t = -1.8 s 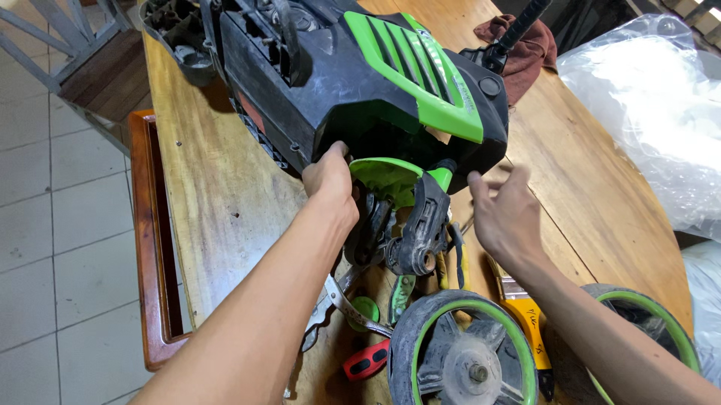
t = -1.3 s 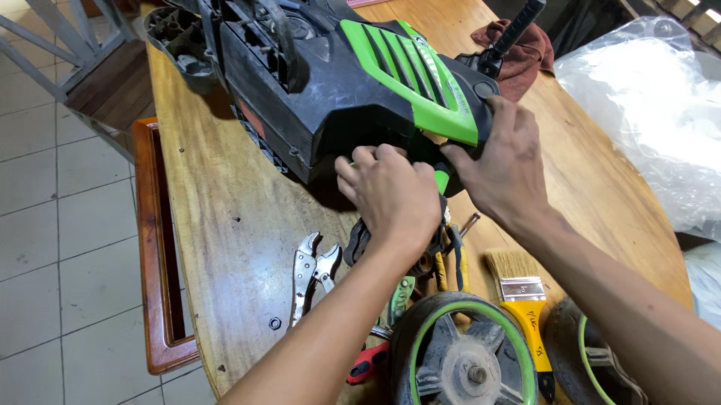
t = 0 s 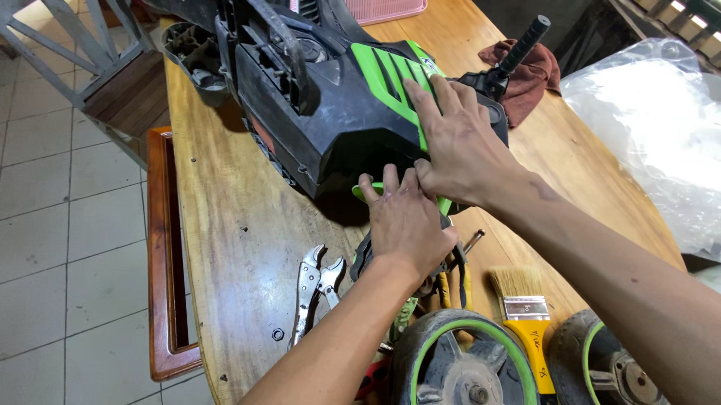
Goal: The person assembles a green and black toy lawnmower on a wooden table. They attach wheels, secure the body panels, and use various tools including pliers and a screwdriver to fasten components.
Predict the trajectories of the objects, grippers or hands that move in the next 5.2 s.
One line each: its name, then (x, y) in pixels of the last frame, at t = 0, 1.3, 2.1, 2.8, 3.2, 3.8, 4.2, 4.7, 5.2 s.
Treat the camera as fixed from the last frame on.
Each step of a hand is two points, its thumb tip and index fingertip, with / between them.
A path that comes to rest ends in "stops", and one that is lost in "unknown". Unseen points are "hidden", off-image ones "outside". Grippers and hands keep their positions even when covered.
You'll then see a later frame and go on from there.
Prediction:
green and black toy vehicle body: (360, 107) (359, 105) (363, 104) (358, 101) (355, 100) (355, 93) (351, 93) (342, 95) (329, 94)
left hand: (448, 230)/(421, 186) (453, 232)/(423, 197) (435, 184)/(415, 174) (443, 180)/(417, 180) (443, 223)/(425, 199) (430, 209)/(407, 192) (419, 203)/(397, 187) (406, 207)/(389, 190) (399, 210)/(378, 191)
right hand: (423, 166)/(416, 78) (399, 168)/(420, 60) (416, 151)/(438, 74) (491, 163)/(477, 159) (486, 147)/(476, 148) (468, 220)/(460, 217) (452, 236)/(448, 232) (436, 240)/(430, 234) (449, 270)/(443, 262)

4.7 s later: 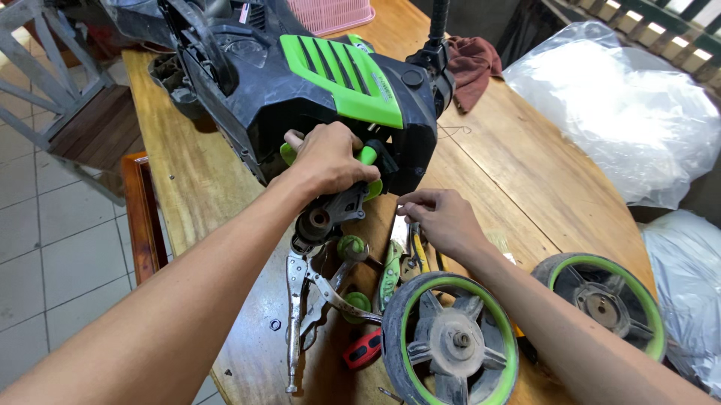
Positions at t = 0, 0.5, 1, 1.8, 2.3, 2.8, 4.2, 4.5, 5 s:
green and black toy vehicle body: (302, 88) (298, 86) (298, 91) (296, 109) (271, 108) stops
black wheel with green rim: (453, 340) (453, 340) (453, 340) (453, 340) (453, 340) (453, 340) (435, 339) (434, 338) (452, 302)
left hand: (375, 179)/(358, 169) (369, 184)/(348, 171) (364, 208)/(346, 174) (314, 238)/(320, 212) (298, 318)/(317, 277) (245, 353)/(269, 313) (312, 337)/(329, 287) (335, 336)/(351, 290) (356, 322)/(369, 279)
right hand: (407, 207)/(402, 204) (423, 232)/(417, 228) (411, 249)/(408, 244) (405, 263)/(402, 254) (396, 261)/(406, 229) (349, 291)/(361, 248) (337, 343)/(384, 309) (342, 370)/(369, 335) (376, 347)/(399, 328)

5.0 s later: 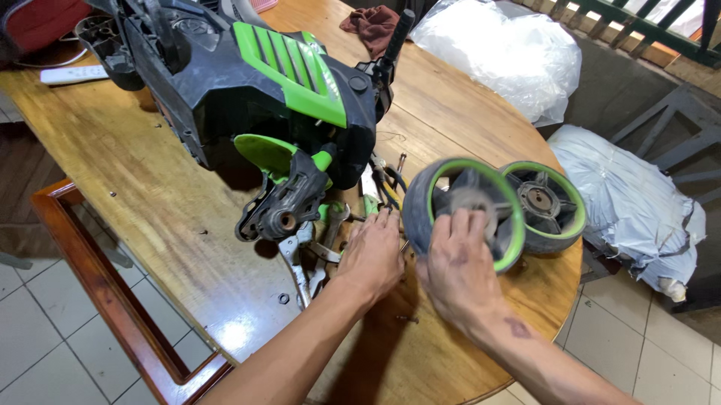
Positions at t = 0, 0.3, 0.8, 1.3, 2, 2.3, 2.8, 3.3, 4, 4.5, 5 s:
black wheel with green rim: (464, 214) (517, 177) (562, 177) (577, 186) (589, 185) stops
red-handled screwdriver: (397, 287) (397, 287) (397, 287) (397, 287) (397, 287) (397, 287) (397, 287) (397, 287) (463, 215) (448, 204) (447, 192)
left hand: (395, 251)/(394, 213) (411, 244)/(408, 210) (470, 216)/(465, 172) (490, 222)/(484, 184) (445, 240)/(436, 205) (429, 249)/(418, 211) (414, 256)/(416, 247) (415, 265)/(410, 244) (444, 189)/(443, 206) (415, 172)/(421, 181) (389, 163)/(371, 163)
right hand: (427, 256)/(442, 232) (473, 214)/(494, 186) (529, 215)/(539, 192) (563, 226)/(562, 199) (504, 231)/(514, 190) (469, 240)/(474, 208) (432, 240)/(445, 201) (440, 250)/(444, 224) (452, 225)/(449, 201) (437, 206)/(437, 203) (436, 192)/(431, 197)

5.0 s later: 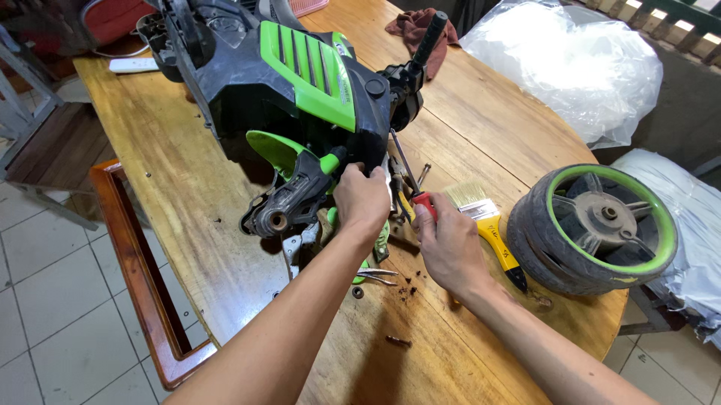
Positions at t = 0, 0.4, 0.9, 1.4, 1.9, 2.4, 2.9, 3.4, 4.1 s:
green and black toy vehicle body: (265, 81) (266, 77) (259, 78) (273, 72) (273, 51) (271, 45) (272, 37) (261, 41) (226, 19)
red-handled screwdriver: (425, 207) (431, 205) (425, 206) (425, 211) (425, 212) (403, 199) (406, 194) (403, 167) (387, 150)
left hand: (377, 169)/(363, 167) (379, 170)/(363, 166) (374, 171)/(359, 149) (330, 178)/(339, 128) (316, 152)/(323, 112) (299, 125)/(308, 89) (289, 122)/(305, 77) (283, 120)/(297, 87) (289, 120)/(286, 90)
right hand: (419, 206)/(417, 211) (425, 200)/(424, 200) (418, 200)/(418, 202) (418, 204)/(414, 206) (419, 206)/(417, 208) (400, 192)/(397, 195) (402, 188)/(397, 190) (391, 161)/(389, 158) (363, 139)/(366, 140)

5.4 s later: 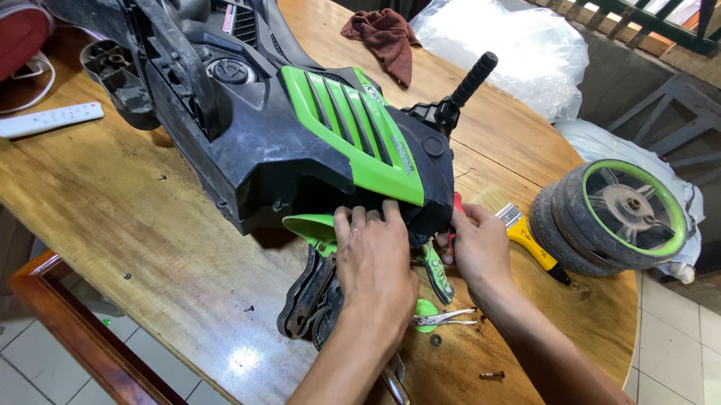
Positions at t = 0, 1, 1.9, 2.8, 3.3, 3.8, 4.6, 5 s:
green and black toy vehicle body: (295, 133) (297, 131) (315, 126) (317, 140) (324, 132) (334, 137) (322, 143) (311, 139)
red-handled screwdriver: (455, 214) (459, 220) (469, 232) (476, 241) (474, 240) (474, 234) (476, 222) (472, 217)
left hand: (401, 268)/(386, 210) (389, 260)/(380, 214) (417, 244)/(391, 210) (396, 292)/(347, 269) (407, 283)/(365, 289) (417, 282)/(377, 276) (367, 168)/(364, 178) (371, 136)/(372, 134)
right hand: (449, 202)/(441, 206) (457, 212)/(445, 217) (461, 224)/(454, 234) (466, 234)/(460, 241) (464, 231)/(455, 239) (467, 224)/(457, 231) (469, 209)/(459, 214) (464, 205)/(454, 216)

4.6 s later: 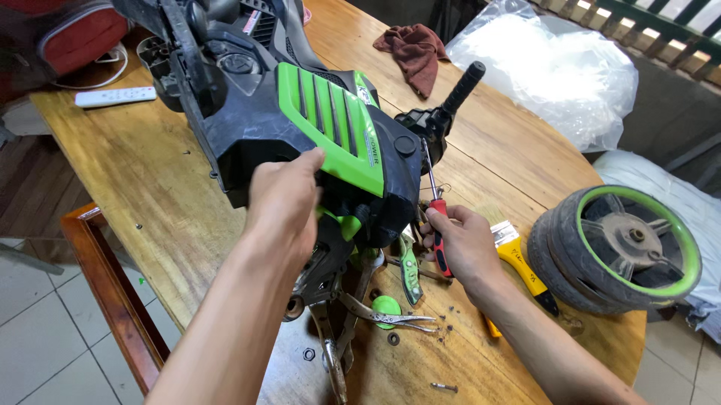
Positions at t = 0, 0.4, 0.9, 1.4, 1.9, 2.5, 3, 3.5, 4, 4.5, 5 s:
green and black toy vehicle body: (284, 121) (286, 121) (283, 122) (281, 121) (258, 132) (249, 131) (292, 121) (296, 120) (296, 130) (262, 145) (260, 150)
red-handled screwdriver: (438, 225) (433, 219) (434, 211) (442, 194) (436, 216) (403, 201) (430, 186) (426, 190) (403, 224) (382, 219) (378, 223)
left hand: (321, 149)/(325, 162) (340, 125)/(346, 126) (331, 132)/(329, 144) (324, 136)/(315, 162) (289, 159)/(293, 171) (217, 165)/(249, 167) (225, 148)/(255, 136) (204, 147)/(238, 137) (198, 145)/(243, 143) (173, 163)/(212, 162) (180, 172)/(205, 168)
right hand: (431, 210)/(426, 216) (425, 205)/(418, 215) (426, 196)/(418, 207) (437, 176)/(432, 186) (430, 178)/(424, 189) (421, 150)/(402, 153) (459, 129)/(436, 123) (445, 133)/(433, 112) (405, 174)/(401, 152) (376, 170)/(369, 146) (364, 186)/(362, 164)

